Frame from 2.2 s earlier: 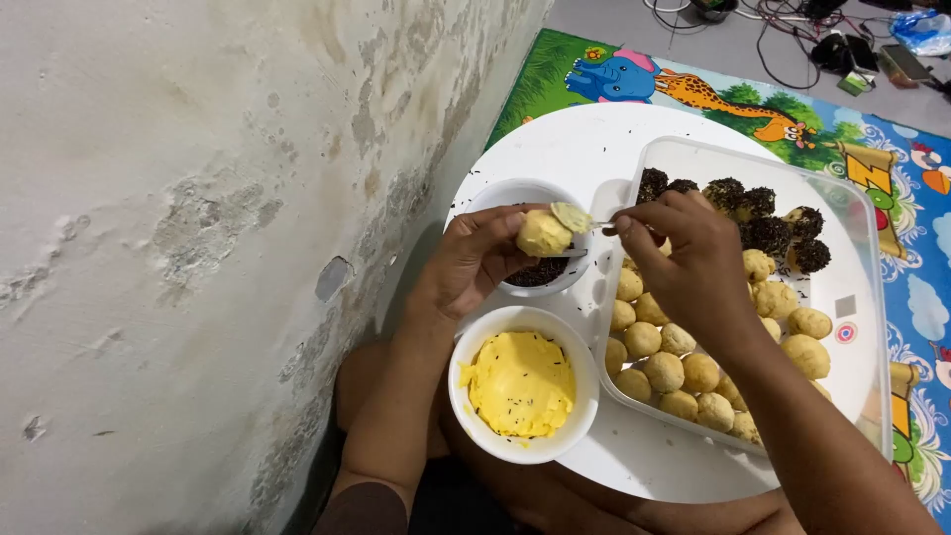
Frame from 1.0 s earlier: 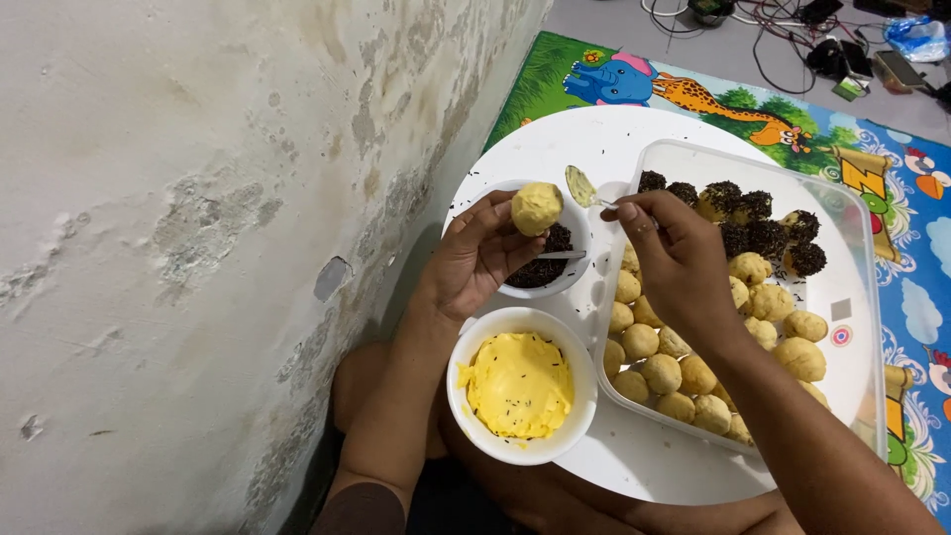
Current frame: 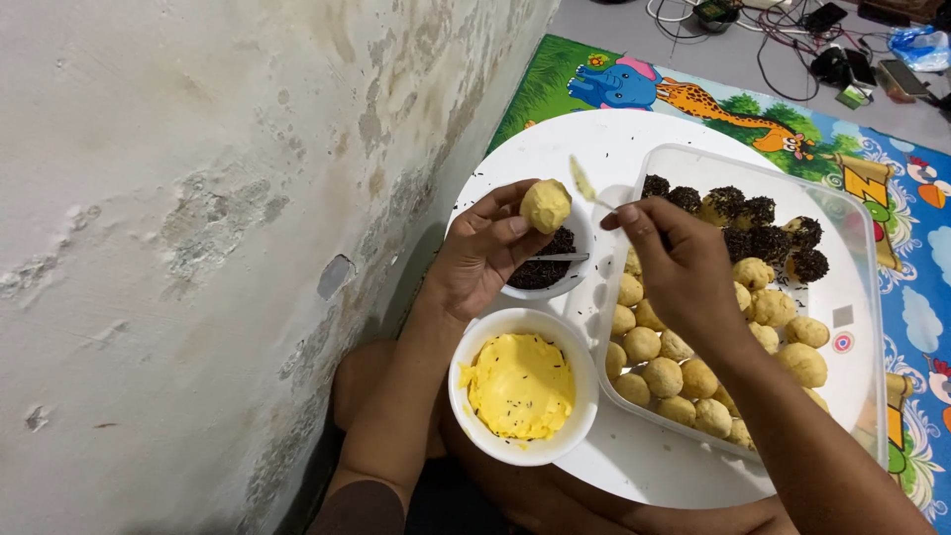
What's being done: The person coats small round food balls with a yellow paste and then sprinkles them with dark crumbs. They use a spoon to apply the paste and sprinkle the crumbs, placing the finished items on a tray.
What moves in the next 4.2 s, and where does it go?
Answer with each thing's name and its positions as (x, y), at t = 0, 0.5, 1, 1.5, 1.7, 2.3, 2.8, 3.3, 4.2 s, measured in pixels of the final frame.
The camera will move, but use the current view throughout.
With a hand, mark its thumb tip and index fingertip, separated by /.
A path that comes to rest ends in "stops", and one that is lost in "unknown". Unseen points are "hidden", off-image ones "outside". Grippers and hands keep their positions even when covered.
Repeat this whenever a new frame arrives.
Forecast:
round dough ball: (545, 205) (519, 182) (509, 176) (514, 180) (525, 189) (534, 183) (529, 202) (535, 208) (547, 239)
metal spoon with yellow paste: (605, 205) (576, 233) (591, 217) (579, 228) (586, 213) (579, 227) (585, 223) (592, 216) (598, 229)
left hand: (522, 218)/(533, 182) (509, 203)/(500, 171) (503, 200)/(486, 167) (518, 207)/(491, 168) (536, 218)/(509, 174) (503, 200)/(521, 182) (502, 204)/(528, 196) (501, 208)/(525, 198) (526, 222)/(546, 207)
right hand: (630, 214)/(603, 224) (595, 238)/(588, 239) (612, 224)/(603, 223) (597, 237)/(592, 235) (605, 223)/(596, 222) (594, 232)/(584, 229) (602, 225)/(593, 226) (609, 217)/(594, 221) (620, 225)/(606, 229)

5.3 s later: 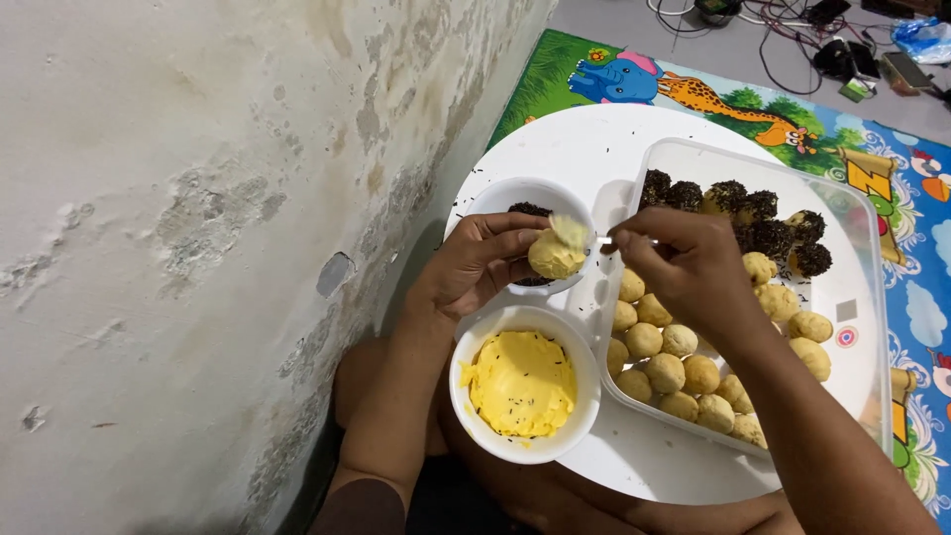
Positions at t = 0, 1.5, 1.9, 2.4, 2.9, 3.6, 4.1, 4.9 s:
round dough ball: (554, 254) (533, 219) (543, 209) (539, 201) (524, 187) stops
metal spoon with yellow paste: (597, 239) (591, 226) (595, 205) (595, 213) (584, 215) stops
left hand: (530, 236)/(549, 222) (502, 211)/(530, 202) (509, 208)/(530, 190) (520, 209)/(515, 185) (513, 203)/(498, 181) (492, 197)/(493, 183) (486, 194)/(496, 183) (492, 200)/(506, 188)
right hand: (618, 229)/(603, 232) (606, 220)/(594, 222) (615, 206)/(598, 212) (613, 214)/(602, 224) (596, 224)/(592, 225) (612, 221)/(604, 221) (603, 219)/(594, 218) (601, 220)/(584, 229)

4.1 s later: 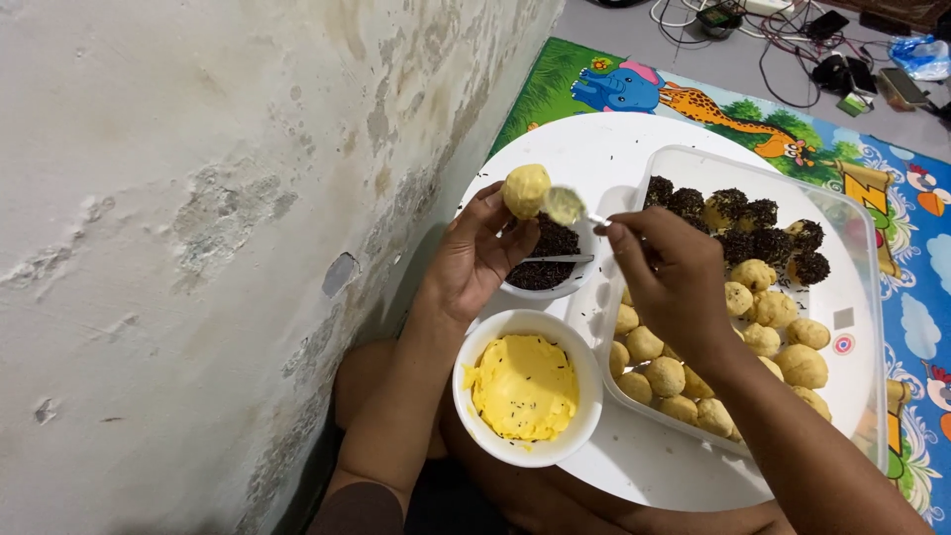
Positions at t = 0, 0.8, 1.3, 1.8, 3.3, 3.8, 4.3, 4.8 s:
metal spoon with yellow paste: (593, 218) (594, 219) (586, 232) (593, 232) (530, 364) stops
metal sprinkle spoon: (550, 259) (550, 259) (550, 259) (550, 259) (531, 260) (550, 218) (546, 244) (550, 237)
left hand: (495, 197)/(505, 187) (501, 203)/(515, 193) (489, 198)/(507, 177) (489, 200)/(504, 175) (489, 185)/(500, 165) stops
right hand: (613, 225)/(603, 224) (610, 226)/(593, 235) (604, 236)/(593, 236) (609, 238)/(599, 237) (574, 268)/(575, 261) (583, 222)/(576, 216) (576, 239)/(569, 233) (576, 229)/(582, 224)

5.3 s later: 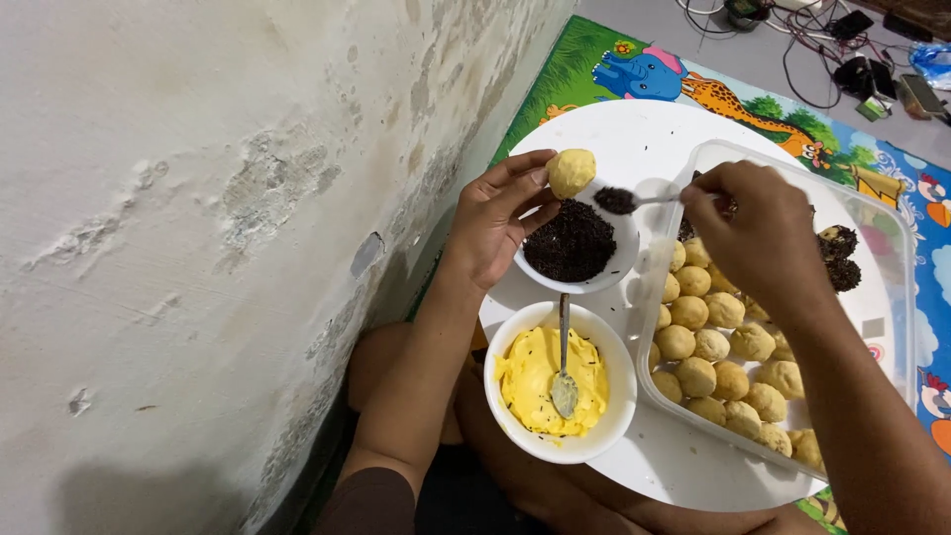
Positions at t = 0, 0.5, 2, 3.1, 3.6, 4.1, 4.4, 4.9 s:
round dough ball: (571, 172) (587, 202) (587, 191) (591, 200) (592, 196) (591, 194) (587, 189) (583, 191)
metal sprinkle spoon: (654, 199) (660, 180) (591, 248) (663, 177) (658, 175) (664, 172) (680, 155) (606, 237)
left hand: (542, 177)/(547, 157) (573, 201)/(570, 189) (559, 190)/(559, 175) (575, 196)/(570, 190) (573, 195)/(568, 189) (571, 191)/(565, 187) (562, 190)/(557, 180) (566, 196)/(565, 181)
right hand: (691, 194)/(688, 198) (693, 181)/(697, 179) (607, 239)/(612, 243) (694, 173)/(700, 176) (690, 170)/(696, 174) (699, 167)/(698, 170) (725, 159)/(719, 159) (627, 232)/(629, 231)

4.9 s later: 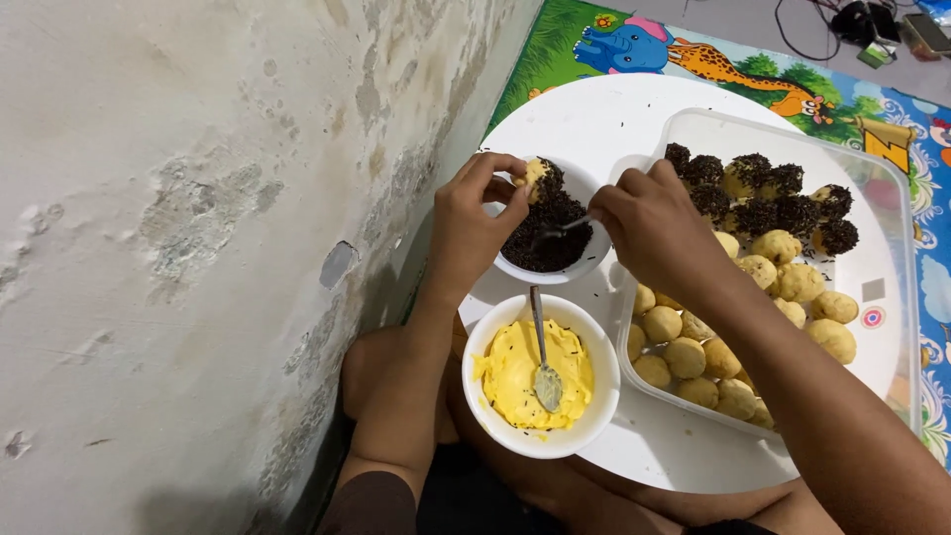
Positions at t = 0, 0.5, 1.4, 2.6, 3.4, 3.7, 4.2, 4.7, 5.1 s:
metal sprinkle spoon: (575, 223) (621, 187) (635, 135) (588, 216) (625, 139) (633, 135) (562, 232) (626, 191) (620, 153)
left hand: (524, 186)/(521, 171) (508, 177)/(508, 165) (516, 180)/(516, 162) (505, 179)/(514, 161) (514, 182)/(516, 165) (513, 182)/(516, 163) (513, 181)/(520, 162) (510, 178)/(514, 161) (519, 180)/(517, 170)
right hand: (596, 216)/(599, 215) (656, 166)/(659, 193) (681, 132)/(668, 131) (610, 205)/(608, 211) (668, 135)/(656, 138) (676, 132)/(666, 134) (577, 227)/(578, 225) (659, 181)/(653, 182) (663, 142)/(654, 143)

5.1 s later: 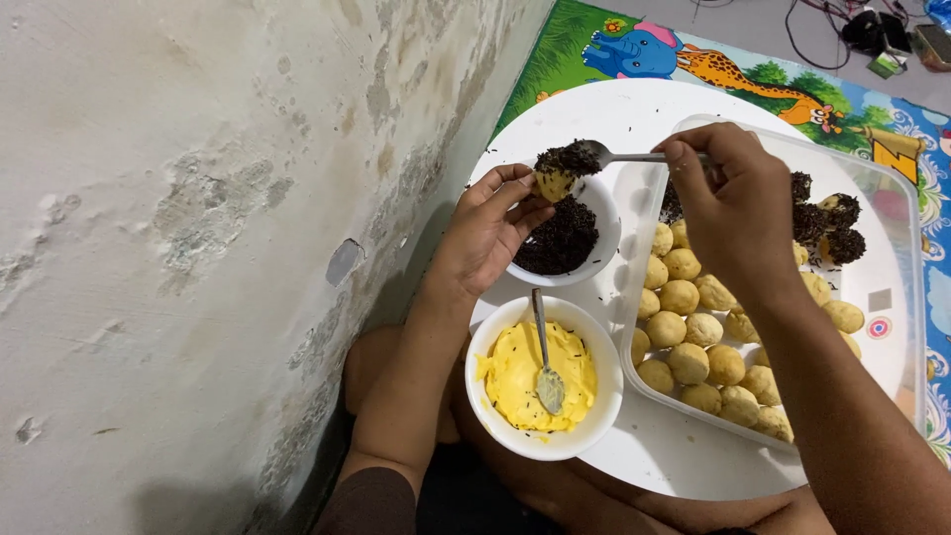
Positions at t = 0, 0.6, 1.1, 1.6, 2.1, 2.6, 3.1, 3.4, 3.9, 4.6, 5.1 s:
round dough ball: (556, 174) (556, 172) (553, 167) (555, 169) (544, 160) (556, 172) (554, 168) (552, 166) (548, 161) (561, 181) (575, 192)
metal sprinkle spoon: (630, 158) (626, 145) (651, 147) (580, 236) (650, 158) (626, 147) (641, 150) (591, 210) (607, 209) (663, 138) (647, 149)
left hand: (528, 182)/(526, 172) (530, 177)/(531, 171) (527, 176)/(527, 167) (521, 177)/(528, 165) (516, 174)/(522, 164) (527, 183)/(535, 171) (524, 178)/(530, 168) (528, 172)/(528, 165) (518, 175)/(522, 164) (537, 197)/(541, 168) (546, 193)/(535, 174)
right hand: (673, 147)/(664, 149) (670, 137)/(654, 139) (686, 137)/(679, 140) (600, 225)/(599, 228) (691, 145)/(674, 161) (674, 135)/(656, 134) (677, 138)/(672, 142) (605, 206)/(601, 206) (630, 194)/(621, 196) (714, 124)/(704, 122) (688, 135)/(682, 130)

